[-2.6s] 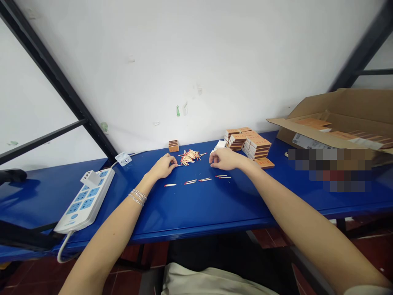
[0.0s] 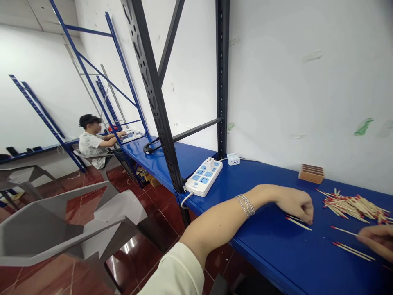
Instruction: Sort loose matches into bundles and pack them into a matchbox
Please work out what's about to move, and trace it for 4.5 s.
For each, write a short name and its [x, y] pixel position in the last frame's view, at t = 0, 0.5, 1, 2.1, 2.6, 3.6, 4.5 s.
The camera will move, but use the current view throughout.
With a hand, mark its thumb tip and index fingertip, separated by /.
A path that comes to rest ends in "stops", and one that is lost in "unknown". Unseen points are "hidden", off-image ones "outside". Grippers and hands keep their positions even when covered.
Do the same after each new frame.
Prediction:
red-tipped wooden match: hidden hidden [344, 229] [348, 234] [350, 236] [348, 238] [345, 237]
left hand: [308, 227]/[306, 227] [309, 227]/[307, 227] [307, 222]/[304, 225] [316, 223]/[306, 219] [317, 223]/[307, 219] [314, 222]/[308, 220] [305, 217]/[306, 219]

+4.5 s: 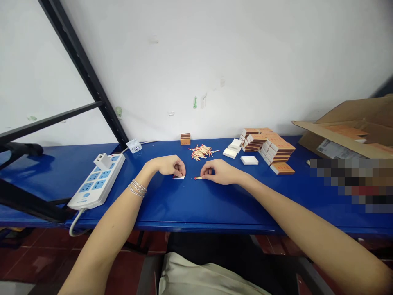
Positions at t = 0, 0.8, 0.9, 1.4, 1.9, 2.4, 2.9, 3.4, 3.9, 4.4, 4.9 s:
left hand: [182, 178]/[183, 178] [180, 181]/[182, 179] [181, 181]/[182, 179] [187, 170]/[184, 168] [187, 170]/[185, 168] [187, 170]/[185, 168] [187, 169]/[185, 168] [190, 165]/[188, 163] [198, 153]/[193, 153] [201, 154]/[196, 154] [202, 161]/[197, 158]
right hand: [205, 177]/[202, 178] [203, 177]/[200, 178] [203, 175]/[200, 176] [194, 159]/[199, 160] [202, 156]/[202, 159] [201, 157]/[202, 159] [206, 158]/[206, 157] [203, 156]/[202, 158] [193, 154]/[194, 155] [197, 155]/[198, 154] [201, 161]/[199, 161]

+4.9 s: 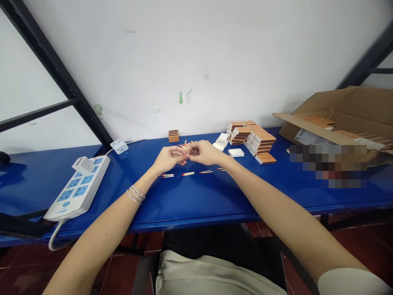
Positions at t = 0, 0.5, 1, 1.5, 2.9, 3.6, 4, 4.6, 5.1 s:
red-tipped wooden match: [187, 154] [203, 168] [204, 171] [204, 171] [204, 171] [204, 171] [204, 171] [204, 171] hidden
red-tipped wooden match: hidden hidden hidden [191, 159] [221, 168] [222, 168] [222, 168] [222, 168] hidden
left hand: [191, 158]/[186, 155] [181, 158]/[182, 155] [184, 160]/[184, 156] [191, 155]/[189, 155] [189, 156]/[185, 156] [192, 156]/[188, 156] [178, 155]/[178, 155] [176, 159]/[175, 159] [176, 158]/[176, 158]
right hand: [190, 158]/[188, 158] [208, 168]/[205, 168] [203, 164]/[201, 162] [190, 159]/[190, 157] [224, 175]/[222, 168] [191, 159]/[189, 158] [193, 159]/[194, 158] [197, 163]/[196, 162] [193, 165]/[189, 166]

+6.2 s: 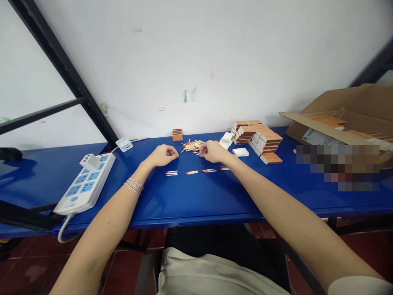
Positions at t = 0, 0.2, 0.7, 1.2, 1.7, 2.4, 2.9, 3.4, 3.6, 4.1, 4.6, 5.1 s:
red-tipped wooden match: [198, 154] [194, 157] [192, 171] [192, 171] [192, 171] [192, 171] [192, 171] hidden hidden hidden hidden hidden
red-tipped wooden match: hidden hidden hidden hidden [195, 157] [204, 161] [204, 167] [207, 170] [209, 173] [213, 176] [213, 176] [211, 173]
red-tipped wooden match: hidden hidden hidden hidden hidden hidden hidden hidden [184, 149] [190, 151] [212, 156] [224, 166]
left hand: [178, 157]/[178, 157] [178, 157]/[178, 158] [178, 158]/[178, 158] [178, 157]/[178, 158] [179, 157]/[178, 158] [179, 157]/[178, 158] [179, 157]/[179, 157] [184, 150]/[182, 151] [184, 150]/[183, 152] [194, 152]/[191, 154] [201, 161]/[199, 158] [214, 174]/[211, 172]
right hand: [205, 157]/[201, 157] [201, 160]/[196, 159] [197, 168]/[191, 166] [198, 153]/[197, 155] [200, 157]/[193, 155] [207, 166]/[204, 163] [209, 169]/[204, 168] [208, 169]/[203, 171] [207, 170]/[203, 171] [203, 162]/[199, 160] [213, 155]/[213, 155] [229, 169]/[227, 163]

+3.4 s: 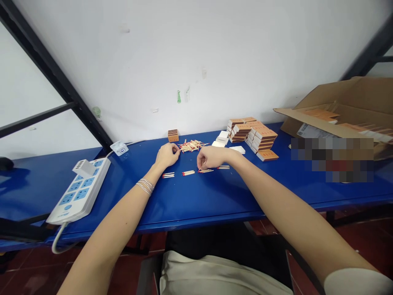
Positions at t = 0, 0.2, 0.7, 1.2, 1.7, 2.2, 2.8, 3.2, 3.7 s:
red-tipped wooden match: [203, 170] [206, 172] [209, 176] [209, 176] [208, 172] stops
red-tipped wooden match: hidden [180, 149] [187, 151] [208, 156] [221, 165] stops
left hand: [180, 151]/[179, 152] [181, 151]/[180, 152] [190, 153]/[187, 154] [197, 161]/[195, 158] [211, 174]/[208, 172] [198, 164]/[200, 162] [178, 154]/[179, 152] stops
right hand: [205, 169]/[200, 171] [204, 170]/[200, 171] [199, 162]/[196, 161] [209, 155]/[209, 154] [226, 168]/[224, 162] [214, 155]/[212, 153] [201, 148]/[202, 146] [194, 148]/[200, 146] [190, 147]/[191, 142]

